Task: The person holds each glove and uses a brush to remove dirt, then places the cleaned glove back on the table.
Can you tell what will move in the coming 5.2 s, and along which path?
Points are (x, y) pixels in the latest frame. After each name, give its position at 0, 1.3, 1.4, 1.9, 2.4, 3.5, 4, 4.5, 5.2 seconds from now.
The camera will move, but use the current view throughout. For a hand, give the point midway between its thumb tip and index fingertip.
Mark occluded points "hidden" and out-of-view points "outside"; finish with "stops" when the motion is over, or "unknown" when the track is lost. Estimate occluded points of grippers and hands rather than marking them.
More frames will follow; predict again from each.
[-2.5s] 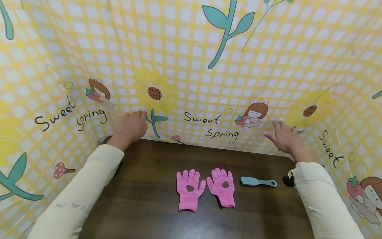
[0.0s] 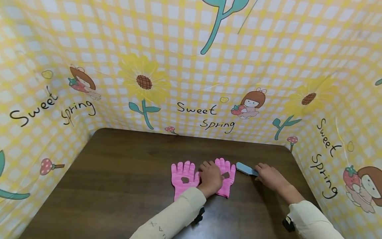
pink knit glove: (225, 177) (228, 178) (227, 178) (221, 171) (221, 172) (222, 159) (219, 163) (216, 165) (220, 170)
light blue brush: (251, 171) (254, 171) (254, 170) (247, 163) (234, 165) (236, 162) (234, 165) (232, 169) (238, 172)
left hand: (211, 169) (218, 176) (217, 177) (214, 167) (216, 166) (219, 155) (217, 159) (213, 163) (213, 166)
right hand: (247, 175) (246, 175) (245, 174) (238, 166) (227, 170) (227, 165) (225, 169) (224, 174) (230, 176)

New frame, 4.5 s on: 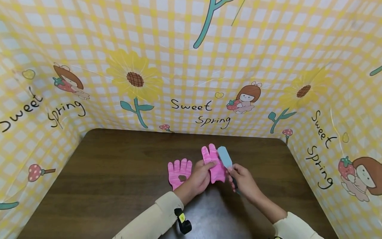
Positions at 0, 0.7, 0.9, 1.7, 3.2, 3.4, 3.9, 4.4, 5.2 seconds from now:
pink knit glove: (214, 163) (218, 168) (218, 167) (215, 166) (218, 168) stops
light blue brush: (229, 166) (235, 169) (237, 166) (230, 167) (234, 170) (237, 168) (232, 170) (231, 169) (240, 164)
right hand: (221, 170) (228, 172) (229, 170) (223, 172) (227, 174) (231, 173) (225, 175) (224, 174) (230, 168)

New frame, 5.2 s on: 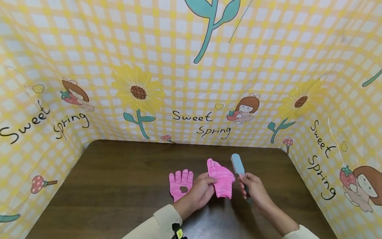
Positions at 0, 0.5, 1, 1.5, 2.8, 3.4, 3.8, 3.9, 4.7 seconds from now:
light blue brush: (241, 173) (229, 177) (234, 175) (239, 174) (233, 175) (229, 177) stops
right hand: (231, 178) (219, 185) (224, 181) (230, 179) (224, 181) stops

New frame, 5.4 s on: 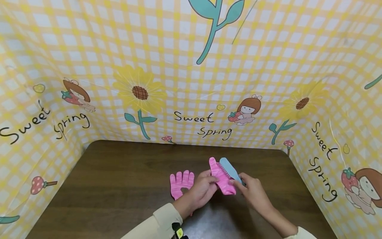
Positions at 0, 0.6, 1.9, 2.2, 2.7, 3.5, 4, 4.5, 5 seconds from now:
light blue brush: (235, 175) (241, 167) (243, 166) (234, 171) (235, 168) (246, 164) (231, 170) (241, 163) (244, 162)
right hand: (225, 180) (231, 173) (235, 170) (227, 176) (227, 174) (236, 169) (224, 175) (232, 168) (235, 167)

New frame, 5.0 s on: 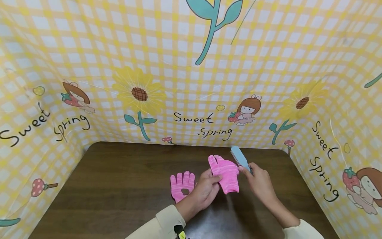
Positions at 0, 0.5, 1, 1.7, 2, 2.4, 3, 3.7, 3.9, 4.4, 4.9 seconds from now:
light blue brush: (244, 163) (232, 171) (235, 167) (240, 165) (248, 161) (233, 172) (237, 168) (249, 164) (241, 166) (233, 170) (238, 167)
right hand: (235, 168) (224, 177) (228, 173) (232, 170) (239, 167) (227, 177) (230, 174) (239, 171) (232, 173) (227, 176) (231, 174)

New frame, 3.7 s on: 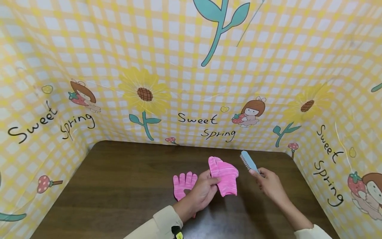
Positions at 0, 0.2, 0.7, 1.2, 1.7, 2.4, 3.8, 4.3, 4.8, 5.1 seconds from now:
light blue brush: (252, 166) (244, 168) (237, 171) (242, 169) (249, 168) (234, 175) (242, 171) (235, 174) (246, 169) (247, 166)
right hand: (243, 172) (236, 174) (231, 178) (234, 175) (240, 173) (228, 182) (234, 177) (229, 181) (237, 174) (239, 173)

